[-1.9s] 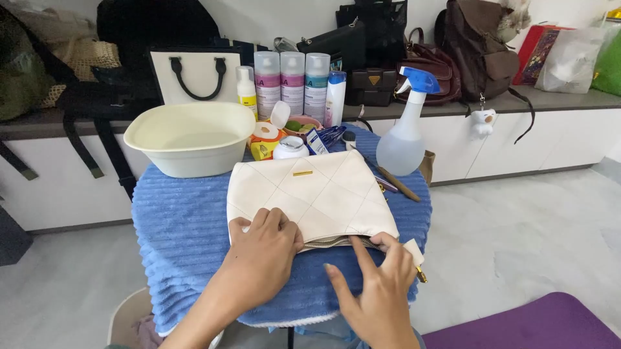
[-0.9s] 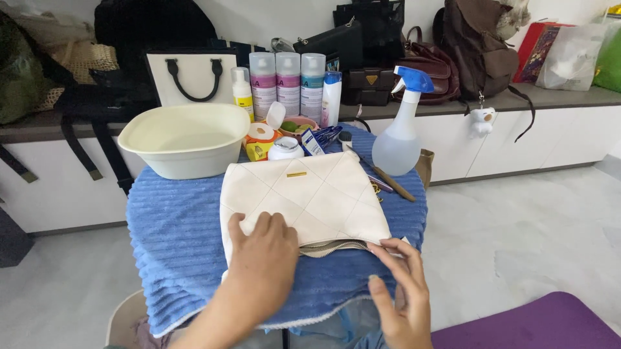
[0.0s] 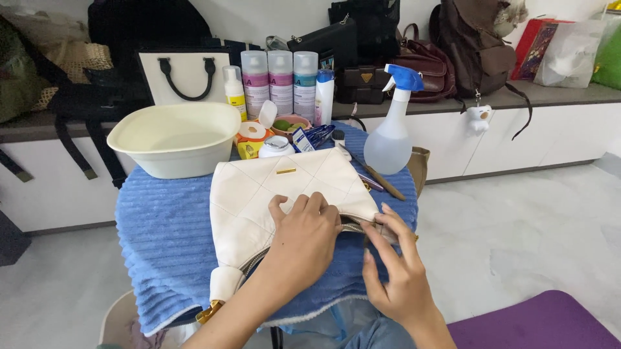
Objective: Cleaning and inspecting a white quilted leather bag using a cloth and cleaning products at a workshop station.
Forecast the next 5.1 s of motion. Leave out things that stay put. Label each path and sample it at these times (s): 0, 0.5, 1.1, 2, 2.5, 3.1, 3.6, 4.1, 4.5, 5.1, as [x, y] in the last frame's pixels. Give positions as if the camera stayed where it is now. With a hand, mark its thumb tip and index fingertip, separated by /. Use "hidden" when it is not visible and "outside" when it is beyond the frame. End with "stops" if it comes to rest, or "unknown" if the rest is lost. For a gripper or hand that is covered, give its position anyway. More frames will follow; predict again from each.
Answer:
left hand: [334, 223]/[330, 225] [332, 222]/[328, 224] [312, 234]/[325, 232] [304, 244]/[303, 254] [309, 244]/[305, 256] [306, 239]/[301, 253] [260, 249]/[277, 245] [226, 245]/[237, 243] [218, 244]/[227, 248] [319, 245]/[330, 244]
right hand: [371, 251]/[362, 223] [339, 252]/[345, 220] [356, 250]/[354, 231] [313, 280]/[334, 238] [303, 284]/[318, 238] [302, 283]/[315, 241] [285, 283]/[302, 235] [238, 285]/[267, 244] [254, 277]/[242, 264] [353, 231]/[312, 241]

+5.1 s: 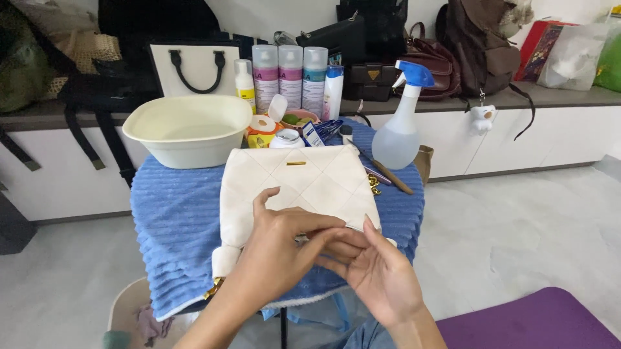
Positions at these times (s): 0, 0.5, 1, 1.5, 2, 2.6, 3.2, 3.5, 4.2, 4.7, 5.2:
white quilted leather bag: [298, 193] [298, 193] [300, 193] [301, 194] [297, 190] [285, 202] [292, 206] [289, 207] [286, 203] [287, 202] [289, 198]
left hand: [335, 232]/[345, 231] [364, 224]/[376, 222] [368, 252]/[359, 253] [372, 250]/[364, 271] [348, 225]/[336, 242] [278, 276]/[254, 279] [284, 325]/[298, 289] [273, 292]/[293, 286] [264, 283]/[284, 282] [260, 283]/[276, 273] [237, 274]/[252, 266]
right hand: [366, 220]/[326, 229] [372, 224]/[350, 227] [412, 213]/[398, 207] [385, 257]/[383, 225] [399, 213]/[389, 209] [401, 206]/[396, 207] [311, 271]/[316, 265] [313, 261]/[308, 265] [345, 235]/[342, 249] [345, 231]/[338, 223] [328, 236]/[321, 230]

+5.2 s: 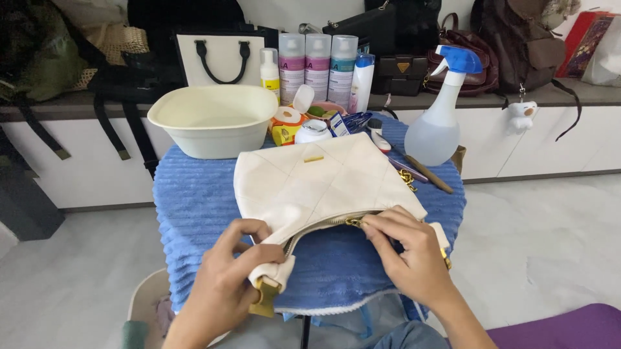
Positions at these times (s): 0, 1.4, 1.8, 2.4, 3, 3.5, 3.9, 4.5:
white quilted leather bag: [321, 186] [326, 193] [325, 190] [325, 192] [325, 199] [327, 193] stops
left hand: [264, 266]/[281, 257] [237, 295]/[285, 280] [267, 285]/[286, 276] [251, 289]/[284, 275] [276, 287]/[276, 283] [272, 278]/[287, 279] [245, 283]/[282, 271] [270, 280]/[262, 274]
right hand: [365, 229]/[356, 222] [298, 271]/[310, 276] [417, 236]/[419, 248] [302, 271]/[284, 269] [310, 260]/[315, 272] [422, 245]/[428, 262] [377, 245]/[370, 255] [342, 243]/[344, 255]

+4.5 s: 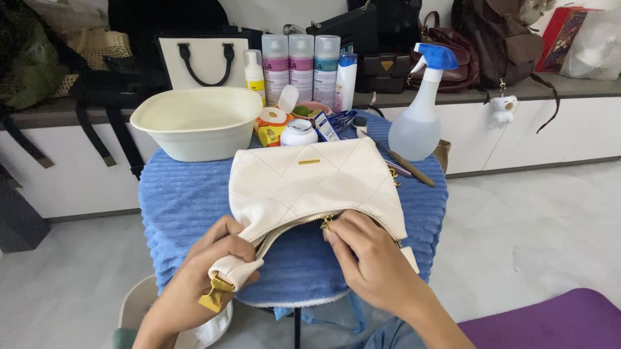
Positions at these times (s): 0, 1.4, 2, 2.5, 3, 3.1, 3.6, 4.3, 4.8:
white quilted leather bag: [312, 188] [316, 192] [318, 190] [322, 191] [323, 179] [321, 180] [319, 181] stops
left hand: [259, 274]/[251, 268] [258, 273]/[260, 261] [213, 280]/[260, 260] [311, 252]/[329, 212] [271, 194]/[306, 186] [262, 206]/[314, 183] [278, 229]/[324, 187] [301, 227]/[335, 192] [305, 220]/[343, 195]
right hand: [328, 235]/[331, 247] [271, 272]/[289, 276] [406, 243]/[419, 261] [339, 257]/[331, 234] [344, 240]/[339, 235] [353, 236]/[348, 199] [369, 224]/[382, 200] [371, 209]/[371, 212] [372, 199]/[372, 204]

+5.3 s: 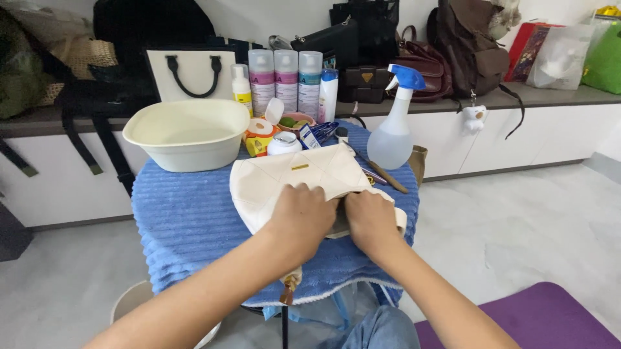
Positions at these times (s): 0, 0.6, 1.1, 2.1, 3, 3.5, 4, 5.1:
white quilted leather bag: [304, 194] [301, 202] [300, 206] stops
left hand: [308, 224]/[323, 208] [336, 209]/[330, 182] [326, 190]/[323, 196] [319, 200]/[326, 192] [324, 198]/[341, 203] [325, 197]/[340, 200] [327, 202]/[340, 199] [336, 204]/[347, 192]
right hand: [359, 206]/[358, 212] [357, 208]/[362, 213] [355, 200]/[354, 202] [346, 206]/[353, 201] [307, 132]/[282, 131] [307, 133]/[284, 136] [306, 134]/[287, 138] [346, 215]/[332, 201]

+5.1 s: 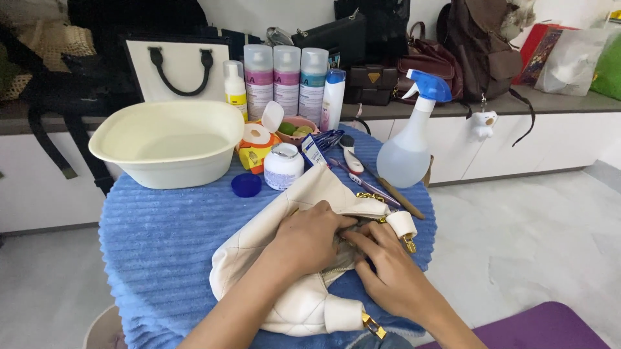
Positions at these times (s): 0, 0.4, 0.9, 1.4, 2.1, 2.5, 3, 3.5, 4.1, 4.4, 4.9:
left hand: [346, 243]/[359, 225] [338, 239]/[360, 229] [337, 242]/[357, 229] [343, 240]/[356, 227] [342, 248]/[354, 224] [342, 242]/[350, 236] [348, 235]/[341, 233] [338, 230]/[339, 237] [333, 232]/[338, 235] [331, 230]/[333, 236] [331, 236]/[337, 241]
right hand: [358, 257]/[341, 236] [357, 259]/[339, 239] [356, 258]/[342, 238] [359, 252]/[353, 244] [364, 256]/[350, 238] [368, 254]/[350, 246] [375, 252]/[360, 227] [349, 255]/[340, 229] [354, 244]/[347, 242] [353, 248]/[351, 249] [346, 236]/[339, 234]

